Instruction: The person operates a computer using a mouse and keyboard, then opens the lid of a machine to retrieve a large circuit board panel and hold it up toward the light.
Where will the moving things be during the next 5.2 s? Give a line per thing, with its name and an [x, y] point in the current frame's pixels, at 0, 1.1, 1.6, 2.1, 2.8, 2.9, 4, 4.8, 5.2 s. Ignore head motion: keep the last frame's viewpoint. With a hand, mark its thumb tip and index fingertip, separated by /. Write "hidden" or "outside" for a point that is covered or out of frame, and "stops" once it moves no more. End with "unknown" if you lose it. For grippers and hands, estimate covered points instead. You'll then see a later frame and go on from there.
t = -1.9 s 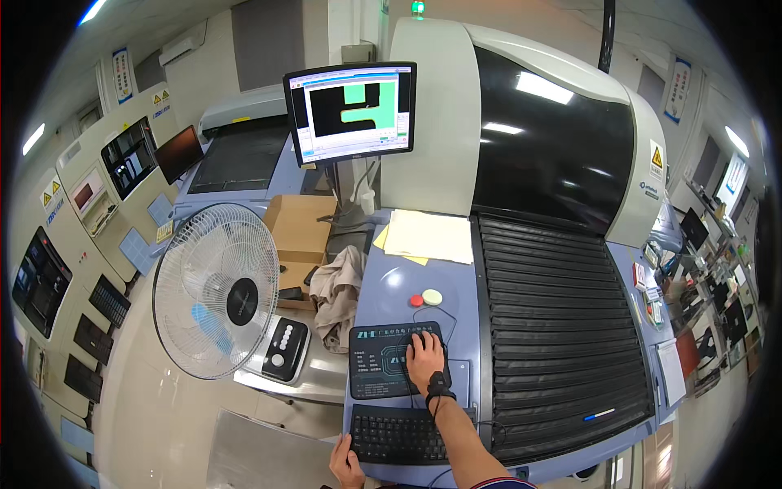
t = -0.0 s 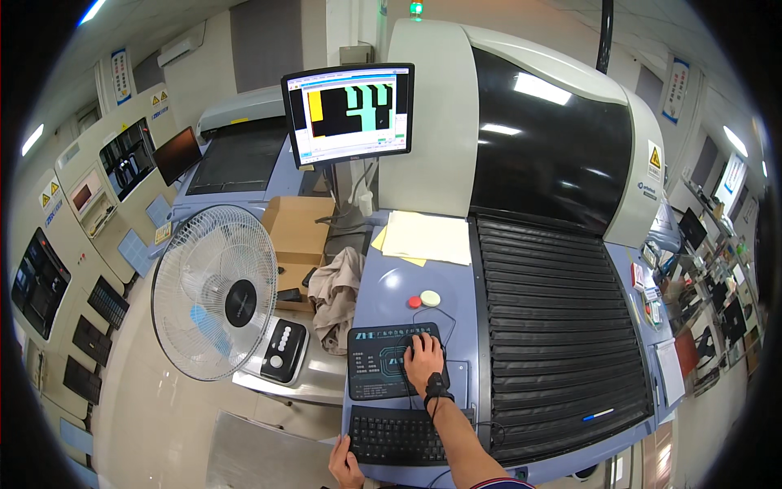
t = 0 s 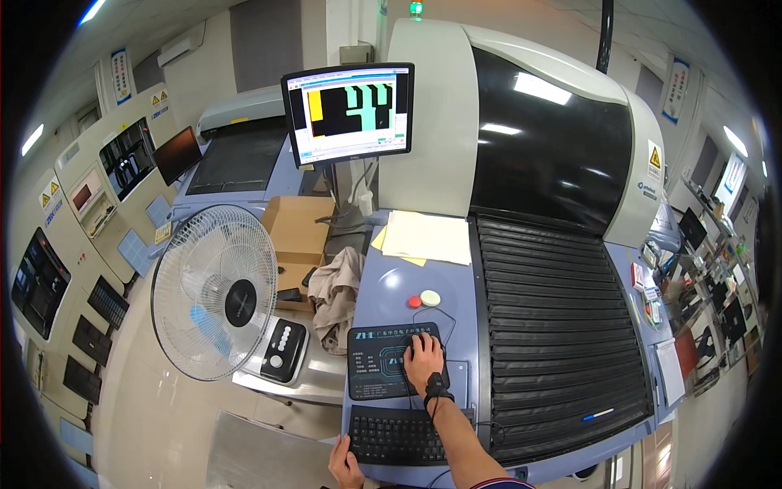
right hand: [409, 349]/[415, 336] [410, 351]/[413, 339] [409, 351]/[412, 338] [407, 349]/[412, 337] [530, 402]/[543, 392] [548, 426]/[559, 419] [573, 438]/[575, 454] [572, 439]/[571, 443] [568, 442]/[575, 444]

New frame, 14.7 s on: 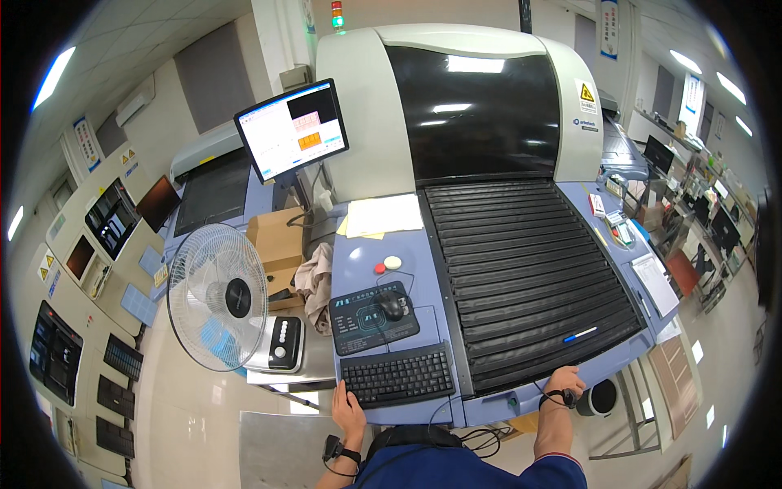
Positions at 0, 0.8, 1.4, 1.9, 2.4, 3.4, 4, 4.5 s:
right hand: [576, 370]/[581, 388] [576, 369]/[580, 387] [578, 366]/[579, 387] [577, 370]/[582, 387] [580, 367]/[585, 384] [387, 317]/[394, 295] [387, 314]/[390, 296] [385, 312]/[386, 299]

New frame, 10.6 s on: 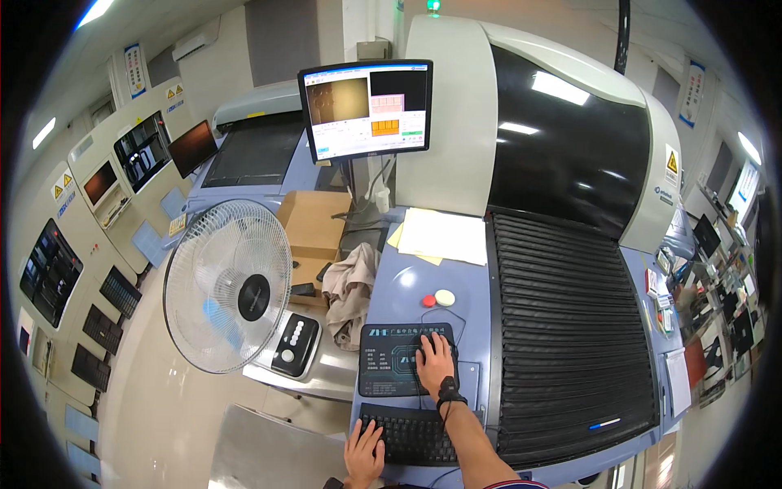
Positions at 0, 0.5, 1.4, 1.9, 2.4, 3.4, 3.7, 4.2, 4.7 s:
left hand: [381, 442]/[381, 430] [371, 450]/[367, 437] [369, 451]/[361, 438] [367, 450]/[361, 438] [367, 450]/[360, 438] [367, 451]/[361, 438] [367, 451]/[360, 438] [363, 452]/[361, 438] [360, 455]/[361, 439]

